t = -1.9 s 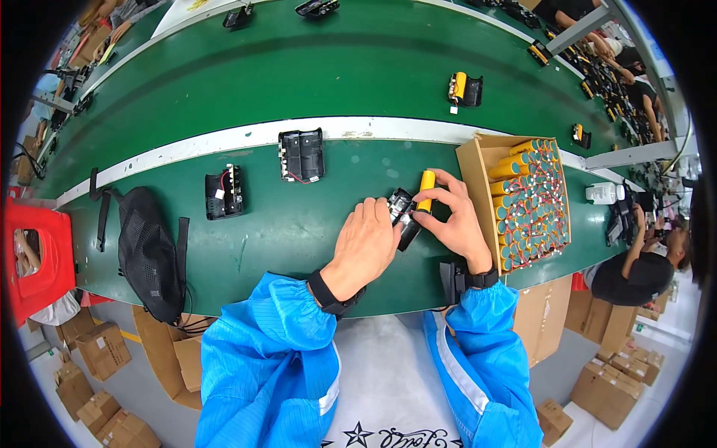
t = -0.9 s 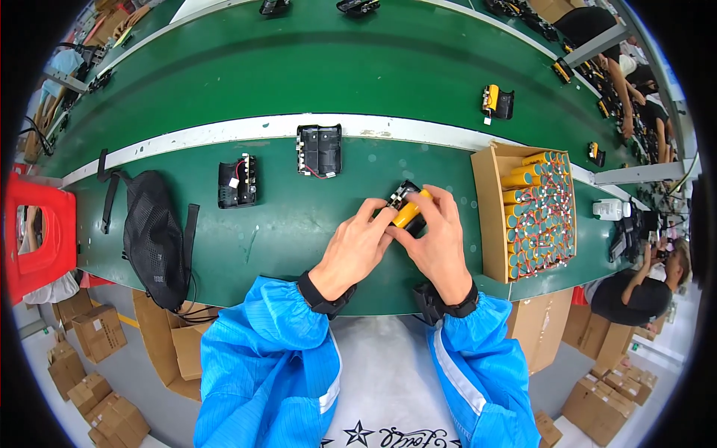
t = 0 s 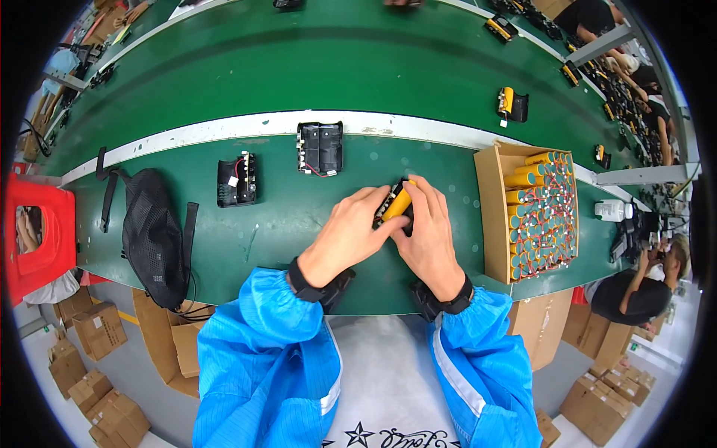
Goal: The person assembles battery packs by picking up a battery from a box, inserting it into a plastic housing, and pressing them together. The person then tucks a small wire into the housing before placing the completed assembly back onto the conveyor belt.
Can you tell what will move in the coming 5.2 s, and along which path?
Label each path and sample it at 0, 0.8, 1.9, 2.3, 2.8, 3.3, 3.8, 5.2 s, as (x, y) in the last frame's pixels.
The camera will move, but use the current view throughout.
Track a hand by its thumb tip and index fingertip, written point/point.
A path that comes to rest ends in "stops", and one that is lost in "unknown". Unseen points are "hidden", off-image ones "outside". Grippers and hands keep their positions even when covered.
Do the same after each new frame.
black plastic housing: (395, 206) (400, 217) (413, 144) (391, 84) (402, 84) stops
yellow battery with wire: (398, 204) (396, 212) (403, 131) (380, 82) (392, 82) stops
black plastic housing: (319, 148) (319, 148) (319, 148) (331, 158) (347, 172) (426, 217) (426, 217) (420, 213)
yellow battery with wire: hidden hidden hidden hidden (544, 238) (441, 265) hidden (423, 263)
left hand: (389, 217)/(389, 191) (399, 218)/(391, 192) (408, 149)/(385, 143) (376, 103)/(355, 79) (342, 211)/(325, 151) (382, 218)/(403, 184) (419, 248)/(414, 241) (402, 223)/(407, 192)
right hand: (397, 225)/(406, 183) (393, 238)/(406, 197) (515, 205)/(523, 187) (511, 197)/(520, 188) (557, 223)/(547, 213) (447, 237)/(424, 229) (423, 260)/(413, 253) (416, 213)/(417, 207)

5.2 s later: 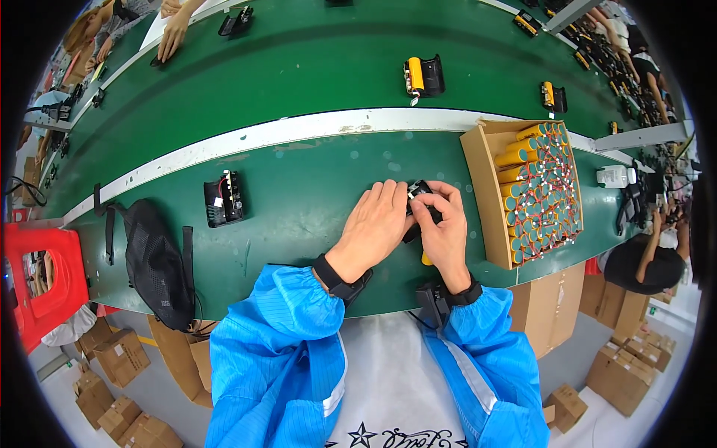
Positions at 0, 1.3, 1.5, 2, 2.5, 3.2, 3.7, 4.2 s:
yellow battery with wire: (427, 256) (428, 254) (425, 253) (429, 246) (447, 217) (423, 201) (421, 204) (410, 198)
right hand: (414, 206)/(415, 200) (414, 205)/(414, 201) (413, 204)/(414, 200) (426, 251)/(428, 239) (443, 224)/(448, 203) (408, 222)/(407, 205) (409, 223)/(418, 196) (401, 222)/(407, 187)

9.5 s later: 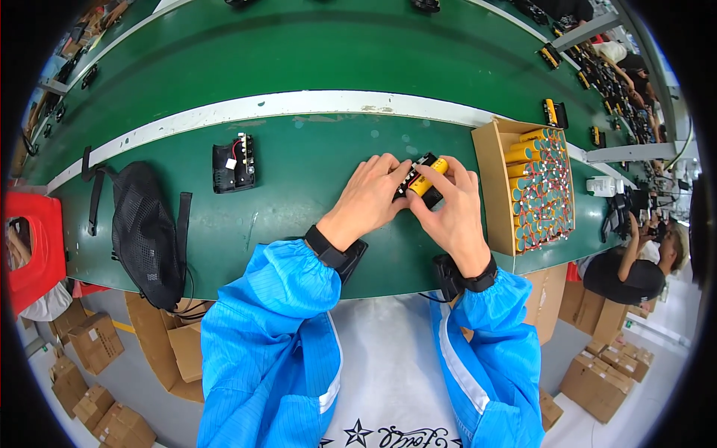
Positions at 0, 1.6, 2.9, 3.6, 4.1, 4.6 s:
black plastic housing: (421, 181) (428, 175) (462, 169) (479, 175) (458, 47) (454, 39)
yellow battery with wire: (428, 176) (431, 170) (453, 165) (464, 168) (436, 39) (437, 32)
yellow battery with wire: hidden hidden hidden hidden (509, 151) (574, 239)
right hand: (415, 197)/(422, 170) (407, 196)/(423, 163) (408, 195)/(430, 150) (443, 203)/(470, 158) (510, 156)/(520, 151) (581, 238)/(578, 221)

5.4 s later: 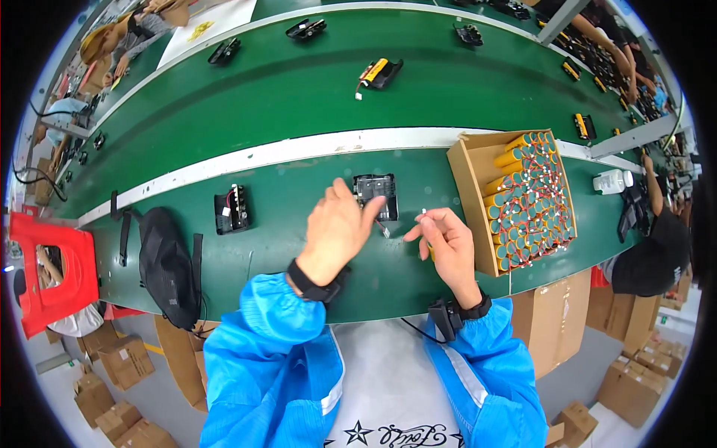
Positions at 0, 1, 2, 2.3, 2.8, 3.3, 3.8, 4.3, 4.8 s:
black plastic housing: (376, 196) (381, 200) (383, 199) (385, 199) (381, 195) (390, 202) (391, 206) (386, 204) (381, 207)
yellow battery with wire: (431, 249) hidden hidden hidden hidden (410, 232) (421, 212) (402, 210) (392, 210)
left hand: (363, 204)/(338, 178) (381, 216)/(371, 178) (382, 218)/(375, 181) (382, 218)/(376, 181) (380, 219)/(375, 185) (389, 215)/(376, 182) (391, 223)/(371, 192) (385, 225)/(369, 192) (372, 228)/(367, 193)
right hand: (423, 221)/(413, 218) (389, 197)/(391, 193) (389, 202)/(390, 199) (389, 204)/(389, 201) (389, 201)/(387, 200) (412, 242)/(415, 220) (414, 227)/(418, 204) (387, 231)/(398, 204) (382, 232)/(381, 210)

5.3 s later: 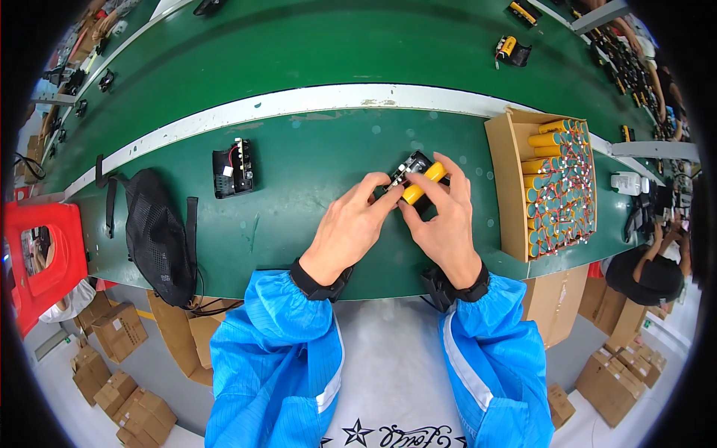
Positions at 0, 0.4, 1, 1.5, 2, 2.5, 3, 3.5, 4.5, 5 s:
black plastic housing: (416, 179) (416, 177) (411, 177) (437, 184) (423, 44) (433, 37) (451, 25) stops
yellow battery with wire: (423, 183) (419, 177) (412, 173) (433, 165) (415, 36) (425, 30) (443, 20) stops
black plastic housing: hidden hidden hidden outside outside outside (385, 128) (379, 172) (372, 177) (383, 174)
yellow battery with wire: hidden hidden hidden (550, 138) (597, 189) (562, 269) (476, 248) (425, 248) (408, 225) (400, 215)
left hand: (387, 211)/(399, 189) (371, 204)/(393, 185) (403, 185)/(395, 157) (417, 176)/(399, 154) (418, 20)/(402, 5) outside (386, 163)/(383, 158) (409, 226)/(410, 218) (360, 193)/(365, 148) (372, 185)/(369, 149)
right hand: (410, 202)/(411, 175) (401, 200)/(419, 165) (401, 204)/(430, 159) (549, 146)/(557, 131) (602, 196)/(602, 194) (568, 276)/(562, 261) (480, 219)/(461, 219) (415, 224)/(402, 233) (385, 176)/(387, 175) (384, 170)/(386, 162)

